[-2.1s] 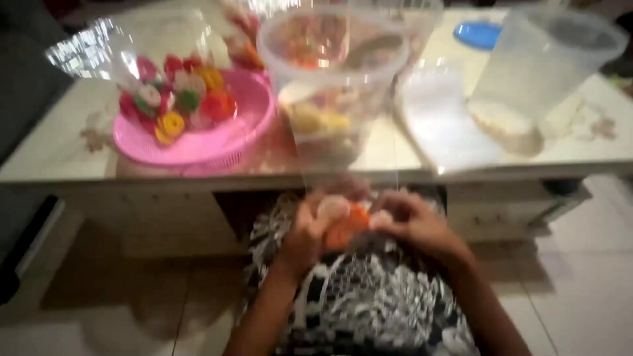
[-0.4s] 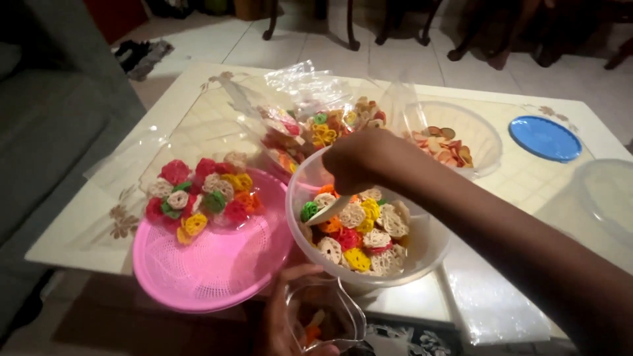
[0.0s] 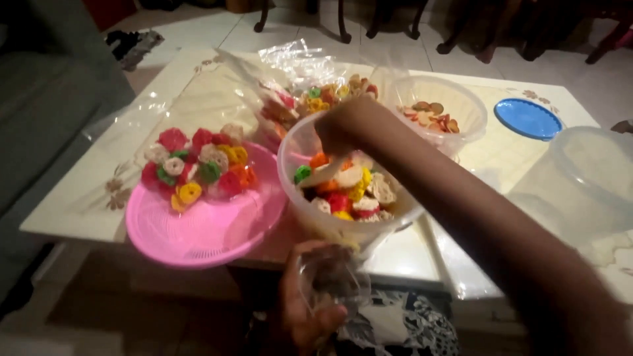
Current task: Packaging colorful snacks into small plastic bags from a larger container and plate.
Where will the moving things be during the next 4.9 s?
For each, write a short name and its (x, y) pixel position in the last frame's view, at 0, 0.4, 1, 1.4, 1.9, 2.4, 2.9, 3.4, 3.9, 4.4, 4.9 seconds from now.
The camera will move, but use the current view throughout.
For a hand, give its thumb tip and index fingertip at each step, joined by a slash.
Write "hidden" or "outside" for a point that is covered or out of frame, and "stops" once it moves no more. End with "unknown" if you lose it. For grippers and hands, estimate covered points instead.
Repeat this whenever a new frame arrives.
small clear plastic snack bag: (333, 290) (344, 315) (337, 331) (324, 303) (360, 307) (352, 312) (343, 301) (331, 292) (336, 288) (319, 336) (339, 350)
white plastic spoon: (322, 174) (322, 182) (346, 154) (345, 163) (345, 186) (358, 174) (331, 183) (360, 171) (385, 236) (373, 183) (388, 219)
orange and white lattice snack pair: hidden hidden hidden hidden hidden hidden (312, 178) (332, 157) (347, 223) hidden hidden
left hand: (343, 311)/(335, 248) (353, 334)/(346, 268) (357, 346)/(337, 279) (349, 319)/(315, 259) (389, 317)/(357, 261) (381, 328)/(348, 272) (367, 322)/(331, 261) (356, 304)/(316, 251) (369, 307)/(322, 243) (326, 342)/(308, 253) (263, 290)/(352, 210)
right hand: (339, 155)/(340, 155) (350, 148)/(353, 163) (395, 155)/(377, 152) (391, 164)/(382, 159) (384, 172)/(371, 173) (406, 153)/(404, 166) (368, 168)/(358, 171) (409, 162)/(394, 162) (473, 207)/(427, 215) (440, 172)/(402, 149) outside

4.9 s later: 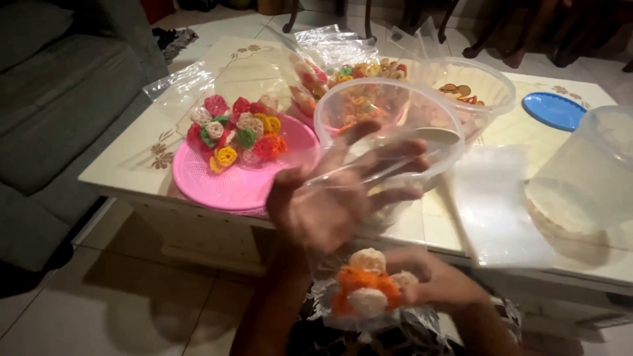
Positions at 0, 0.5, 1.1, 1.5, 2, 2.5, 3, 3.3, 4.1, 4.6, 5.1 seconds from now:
small clear plastic snack bag: (363, 252) (398, 213) (399, 212) (397, 214) (395, 206) (393, 209) (398, 203) (394, 207) (401, 215) (395, 208) (384, 212)
left hand: (304, 177)/(381, 128) (397, 233)/(384, 206) (386, 241)/(386, 228) (394, 236)/(417, 218) (383, 233)/(402, 221) (393, 236)/(408, 218) (395, 242)/(403, 226) (390, 245)/(390, 230) (393, 243)/(401, 239) (394, 240)/(401, 232) (376, 231)/(375, 232)
right hand: (407, 295)/(359, 286) (409, 272)/(392, 244) (411, 251)/(395, 236) (403, 251)/(390, 237) (413, 241)/(403, 258) (415, 245)/(412, 246) (418, 243)/(414, 241) (418, 249)/(408, 250) (424, 248)/(433, 248) (416, 246)/(419, 242) (410, 250)/(414, 238)

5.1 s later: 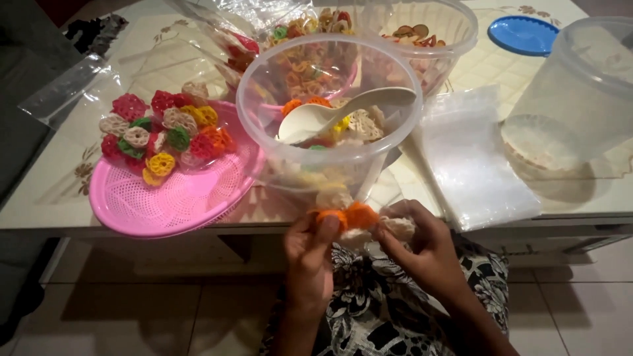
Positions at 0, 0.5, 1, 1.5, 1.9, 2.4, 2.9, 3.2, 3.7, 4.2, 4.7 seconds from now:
small clear plastic snack bag: (341, 198) (321, 200) (347, 203) (320, 215) (309, 228) (319, 214) (320, 216) (317, 212) (310, 227) (311, 226) (317, 224)
left hand: (335, 222)/(336, 222) (311, 221)/(311, 218) (353, 232)/(353, 221) (354, 242)/(366, 224) (342, 226)/(340, 208) (366, 232)/(373, 212) (358, 241)/(365, 193) (319, 217)/(315, 201) (313, 236)/(320, 222) (297, 231)/(307, 200) (313, 223)/(307, 221)
right hand: (376, 236)/(379, 221) (356, 268)/(358, 228) (371, 249)/(375, 224) (367, 242)/(383, 193) (354, 255)/(358, 206) (376, 238)/(371, 221) (386, 229)/(385, 241) (373, 234)/(364, 234) (376, 242)/(362, 232) (378, 238)/(363, 235) (372, 246)/(362, 237)

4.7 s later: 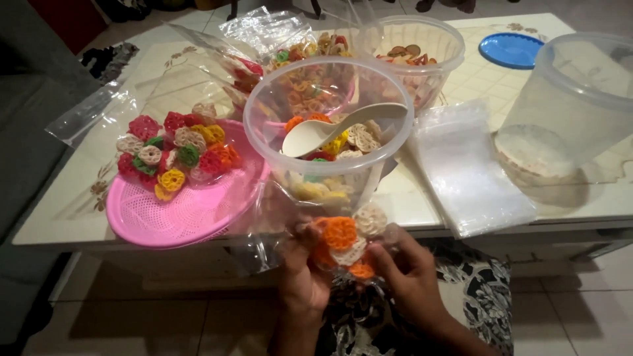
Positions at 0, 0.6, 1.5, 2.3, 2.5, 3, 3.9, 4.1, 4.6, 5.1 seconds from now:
small clear plastic snack bag: (318, 231) (318, 232) (329, 221) (338, 220) (342, 221) (349, 216) (357, 241) (355, 233) (318, 289) (278, 288)
white plastic spoon: (333, 129) (333, 129) (333, 129) (333, 129) (333, 129) (333, 129) (333, 129) (333, 129) (333, 129) (313, 135)
left hand: (314, 231)/(309, 229) (344, 231)/(332, 213) (357, 235)/(348, 218) (352, 238)/(341, 226) (354, 242)/(339, 224) (346, 247)/(326, 227) (366, 281)/(357, 240) (359, 266)/(354, 255) (259, 340)/(338, 215) (281, 310)/(260, 209)
right hand: (370, 251)/(361, 243) (374, 250)/(363, 241) (378, 240)/(373, 223) unknown

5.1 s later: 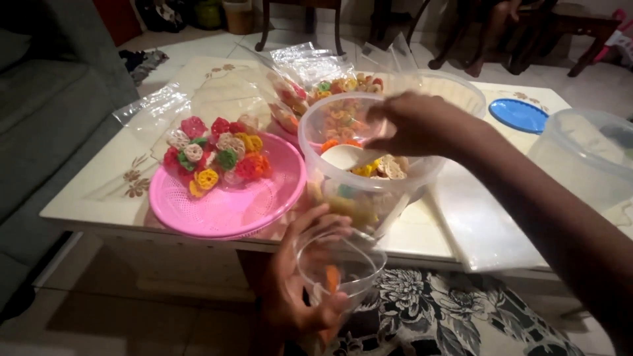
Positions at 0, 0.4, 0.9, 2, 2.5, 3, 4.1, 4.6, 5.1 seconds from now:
small clear plastic snack bag: (338, 277) (312, 265) (332, 272) (343, 263) (338, 265) (333, 273) (339, 271) (325, 275) (319, 278)
white plastic spoon: (354, 155) (365, 142) (342, 146) (388, 148) (388, 107) (358, 146) (387, 149) (395, 131) (346, 149)
orange lattice snack: (329, 145) (329, 145) hidden (361, 154) hidden hidden hidden hidden hidden
orange lattice snack: hidden hidden (359, 149) (359, 149) (359, 149) (330, 148) (341, 155) hidden hidden
left hand: (343, 295)/(324, 207) (323, 281)/(292, 211) (342, 288)/(318, 224) (358, 256)/(334, 202) (351, 262)/(328, 203) (350, 278)/(326, 219) (357, 264)/(331, 206) (334, 278)/(319, 223) (328, 286)/(313, 234)
right hand: (369, 148)/(371, 129) (382, 139)/(389, 129) (339, 122)/(344, 125) (446, 149)/(424, 162) (444, 110)/(435, 108) (372, 133)/(386, 135) (441, 146)/(421, 138) (433, 123)/(440, 121) (374, 144)/(382, 147)

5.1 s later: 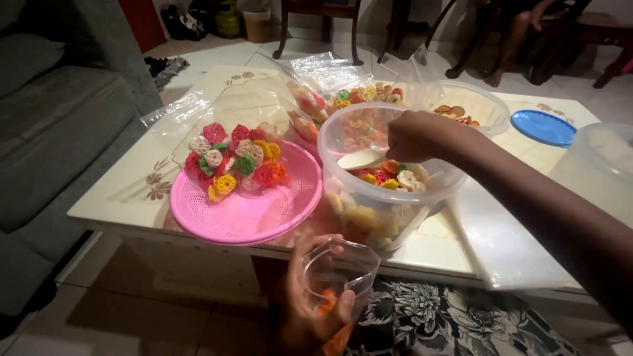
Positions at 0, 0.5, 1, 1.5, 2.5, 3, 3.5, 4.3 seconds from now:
small clear plastic snack bag: (338, 285) (351, 289) (353, 289) (348, 294) (354, 299) (361, 300) (345, 299) (349, 296)
white plastic spoon: (364, 159) (362, 163) (362, 157) (380, 201) (359, 165) (362, 162) (384, 144) (392, 128)
white lattice snack: hidden hidden (339, 158) (349, 203) (327, 310) (333, 311) (321, 314) (326, 312)
green lattice snack: hidden hidden hidden hidden hidden (340, 163) (355, 149) hidden
left hand: (348, 293)/(333, 242) (359, 295)/(345, 244) (360, 296)/(343, 244) (361, 303)/(334, 240) (364, 305)/(347, 253) (371, 307)/(352, 254) (355, 303)/(339, 249) (363, 301)/(341, 246)
right hand: (393, 154)/(400, 158) (393, 157)/(399, 159) (396, 155)/(386, 154) (437, 182)/(408, 193) (381, 161)/(384, 165) (388, 155)/(381, 158) (432, 143)/(414, 147) (451, 133)/(435, 131)

